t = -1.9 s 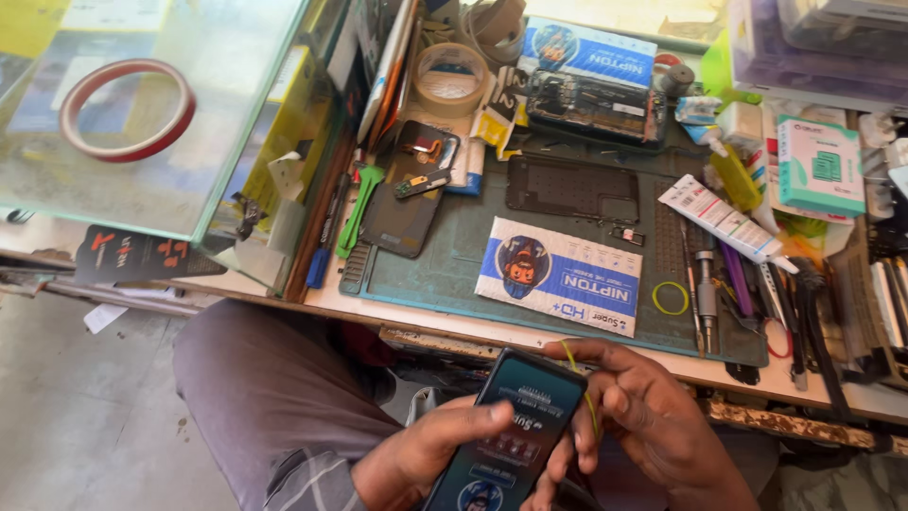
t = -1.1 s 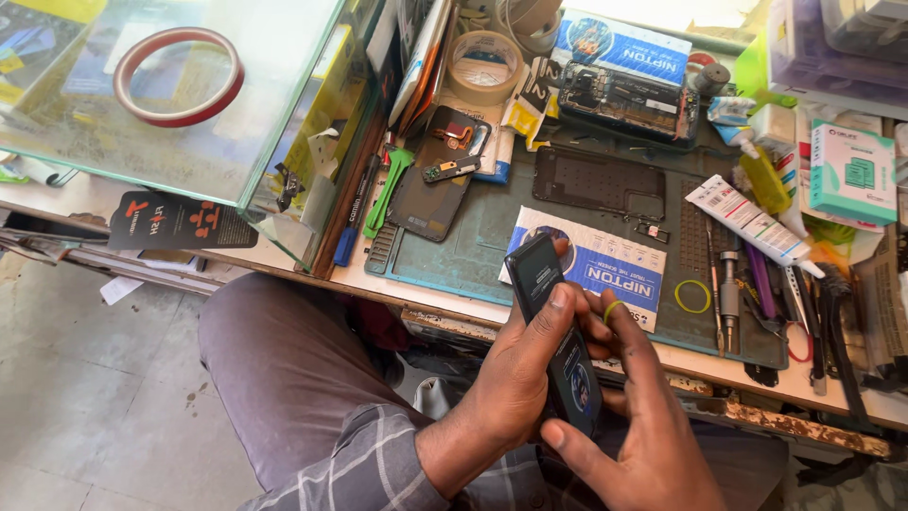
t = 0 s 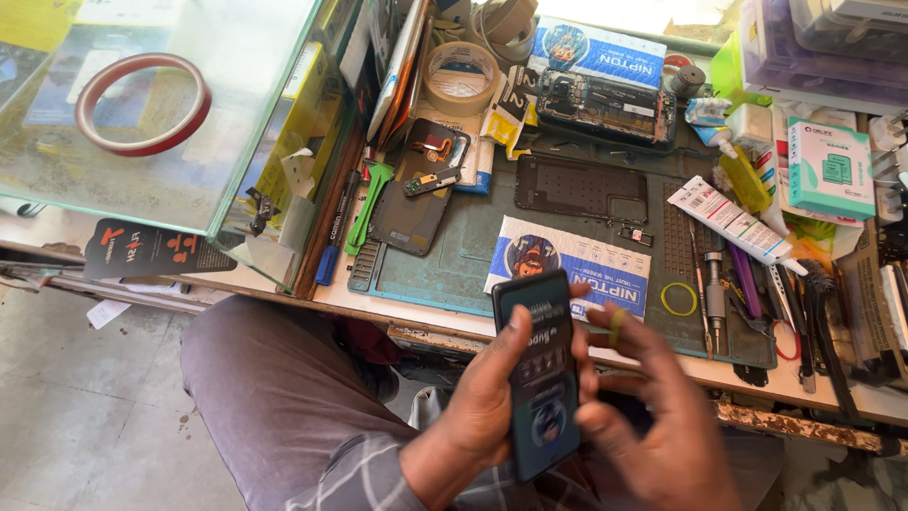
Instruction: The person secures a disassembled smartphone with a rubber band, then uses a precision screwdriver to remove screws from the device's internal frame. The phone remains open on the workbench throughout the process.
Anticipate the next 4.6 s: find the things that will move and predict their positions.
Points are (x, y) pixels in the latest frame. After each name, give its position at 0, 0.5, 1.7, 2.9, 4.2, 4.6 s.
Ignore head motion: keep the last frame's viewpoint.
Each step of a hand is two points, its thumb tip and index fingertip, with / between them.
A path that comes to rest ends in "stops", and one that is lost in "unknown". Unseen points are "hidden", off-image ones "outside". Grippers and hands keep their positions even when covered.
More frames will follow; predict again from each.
black smartphone with exposed battery: (538, 375) (535, 437) (537, 434) (557, 434) (581, 456) (532, 423)
yellow-green rubber band: (614, 328) (625, 384) (588, 436) (613, 405) (626, 417) (575, 438)
left hand: (511, 305)/(580, 287) (552, 414)/(586, 448) (569, 486)/(562, 362) (574, 477)/(589, 393) (568, 472)/(598, 406) (551, 478)/(551, 366)
right hand: (586, 415)/(615, 310) (716, 394)/(601, 346) (606, 497)/(604, 446) (844, 407)/(647, 328) (758, 424)/(632, 363) (599, 491)/(598, 462)

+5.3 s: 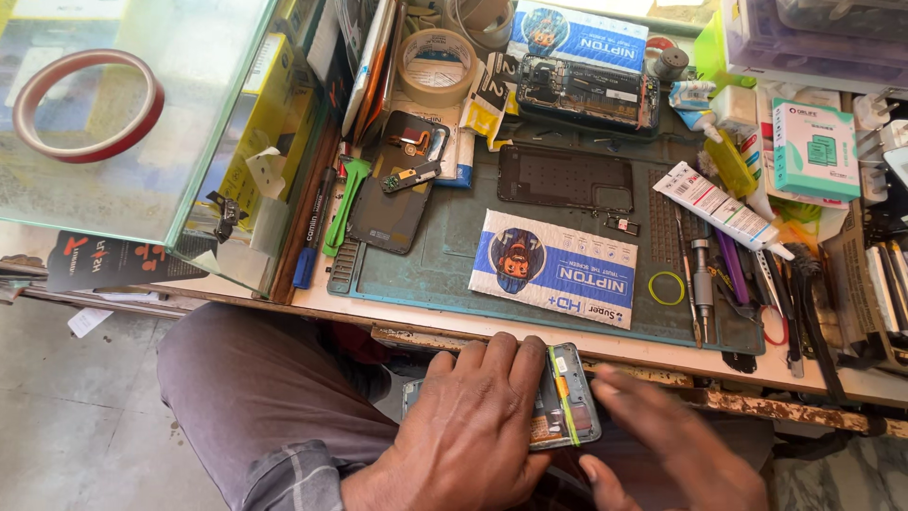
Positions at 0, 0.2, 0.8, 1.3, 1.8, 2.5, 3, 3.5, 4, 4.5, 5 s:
black smartphone with exposed battery: (518, 403) (517, 400) (523, 402) (526, 433) (529, 436) (531, 397) (612, 336) (547, 326) (538, 362) (557, 398) (550, 400)
yellow-green rubber band: (563, 396) (572, 391) (580, 396) (600, 460) (608, 464) (609, 432) (668, 409) (586, 400) (535, 437) (521, 450) (508, 463)
yellow-green rubber band: (667, 288) (667, 288) (667, 288) (667, 288) (667, 288) (667, 288) (667, 288) (667, 288) (651, 297) (605, 329) (617, 343)
left hand: (546, 452)/(528, 355) (564, 448)/(530, 346) (568, 439)/(541, 346) (557, 463)/(583, 375) (563, 449)/(575, 392) (574, 412)/(592, 354) (629, 469)/(522, 214) (542, 286)/(556, 231) (547, 313)/(590, 297) (550, 369)/(614, 367) (571, 388)/(594, 372)
right hand: (593, 456)/(611, 390) (596, 432)/(599, 379) (620, 452)/(619, 394) (625, 360)/(610, 404) (628, 364)/(624, 415) (608, 424)/(584, 406) (671, 394)/(656, 362) (609, 388)/(600, 370) (655, 310)/(666, 308) (613, 330)/(606, 327) (652, 355)/(611, 327)

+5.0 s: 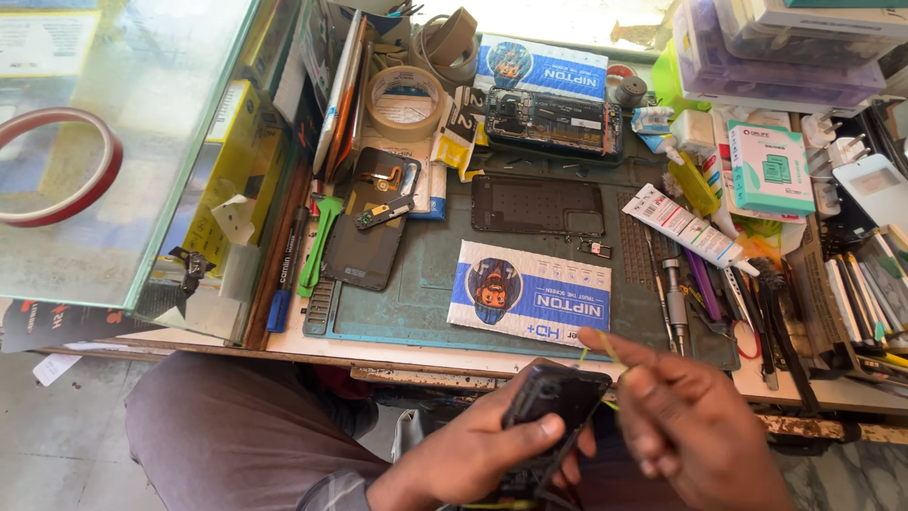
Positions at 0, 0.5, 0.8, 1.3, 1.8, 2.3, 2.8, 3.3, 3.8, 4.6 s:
black smartphone with exposed battery: (539, 434) (513, 425) (510, 414) (531, 474) (498, 460) (508, 452) (536, 455) (531, 454) (534, 449) (535, 315)
yellow-green rubber band: (499, 504) (490, 497) (507, 488) (493, 506) outside outside hidden hidden hidden (584, 384)
yellow-green rubber band: (603, 372) (548, 389) (556, 368) (530, 437) (547, 424) (551, 405) (540, 456) (538, 433) (546, 416) (517, 278)
left hand: (559, 423)/(582, 402) (530, 402)/(567, 390) (514, 394)/(557, 369) (533, 482)/(562, 395) (508, 467)/(550, 434) (519, 460)/(559, 405) (533, 483)/(551, 416) (536, 487)/(529, 407) outside/(512, 389) (559, 377)/(523, 258)
right hand: (638, 381)/(596, 353) (621, 427)/(625, 414) (846, 365)/(741, 364) outside/(517, 419) (644, 437)/(692, 436) (775, 375)/(638, 336) (529, 502)/(542, 482) (549, 470)/(547, 400) (565, 442)/(558, 391) (559, 416)/(582, 324)

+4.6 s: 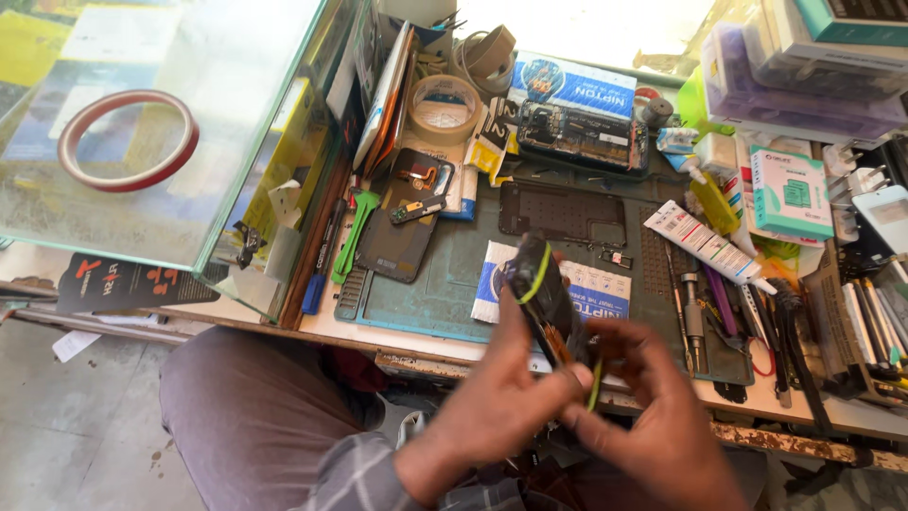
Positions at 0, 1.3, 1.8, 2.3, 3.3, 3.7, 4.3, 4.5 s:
black smartphone with exposed battery: (550, 315) (555, 295) stops
yellow-green rubber band: (596, 383) (619, 306) stops
yellow-green rubber band: (536, 277) (505, 283) stops
silver precision screwdriver: (694, 318) (694, 318) (694, 318) (677, 295) (649, 255) (642, 261) (621, 277) (620, 276)
left hand: (574, 372)/(545, 256) (504, 337)/(498, 238) (511, 331)/(503, 233) (531, 343)/(517, 257) (464, 290)/(475, 268) (477, 296)/(469, 287) (492, 282)/(491, 272) (491, 291)/(488, 284)
right hand: (569, 414)/(594, 328) (743, 312)/(750, 295) (692, 329)/(715, 307) (644, 297)/(657, 283) (636, 277)/(647, 263) (627, 283)/(650, 267) (612, 293)/(612, 279) (612, 294)/(615, 279)

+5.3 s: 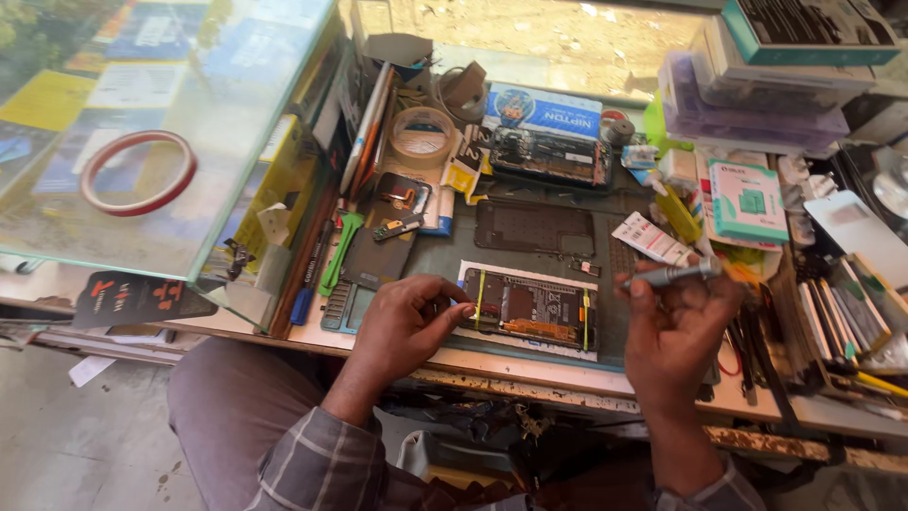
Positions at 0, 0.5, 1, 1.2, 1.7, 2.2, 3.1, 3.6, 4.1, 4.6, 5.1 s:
silver precision screwdriver: (670, 275) (611, 206) (562, 191) (554, 195) (559, 212) (449, 229) (413, 235) (405, 233) (396, 231) (417, 236) (416, 237)
left hand: (467, 308)/(460, 304) (467, 308)/(459, 300) (469, 308)/(459, 302) (465, 306)/(458, 302) (453, 297)/(451, 289) (453, 300)/(459, 282) (450, 302)/(452, 301) (448, 300)/(453, 299) (449, 303)/(455, 282) (457, 319)/(455, 263) (457, 321)/(457, 267)
right hand: (640, 281)/(690, 258) (614, 246)/(662, 200) (590, 254)/(626, 208) (590, 253)/(625, 209) (601, 246)/(652, 206) (504, 269)/(537, 210) (485, 285)/(513, 228) (484, 286)/(506, 227) (490, 289)/(510, 226) (508, 287)/(521, 227) (504, 289)/(511, 231)

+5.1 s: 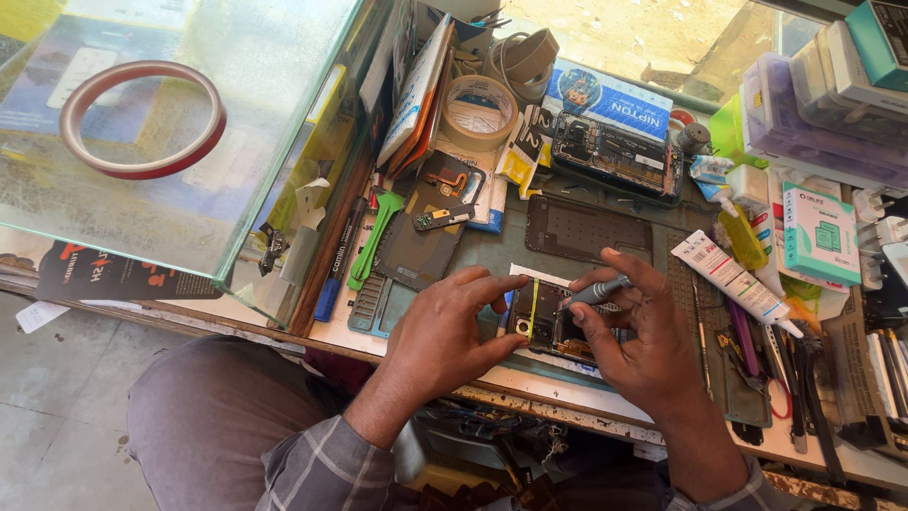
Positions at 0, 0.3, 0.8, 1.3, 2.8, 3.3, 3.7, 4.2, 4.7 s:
silver precision screwdriver: (593, 292) (586, 295) (597, 290) (594, 289) (710, 250) (715, 254) (607, 288) (592, 295) (594, 307)
left hand: (521, 344)/(525, 280) (521, 343)/(524, 281) (519, 343)/(525, 281) (520, 343)/(525, 285) (529, 343)/(532, 289) (527, 342)/(533, 288) (525, 343)/(532, 302) stops
right hand: (579, 313)/(608, 251) (569, 319)/(596, 255) (571, 299)/(599, 243) (583, 304)/(603, 248) (689, 253)/(737, 209) (695, 250)/(756, 202) (592, 295)/(627, 230) (575, 301)/(600, 243) (576, 321)/(610, 252)

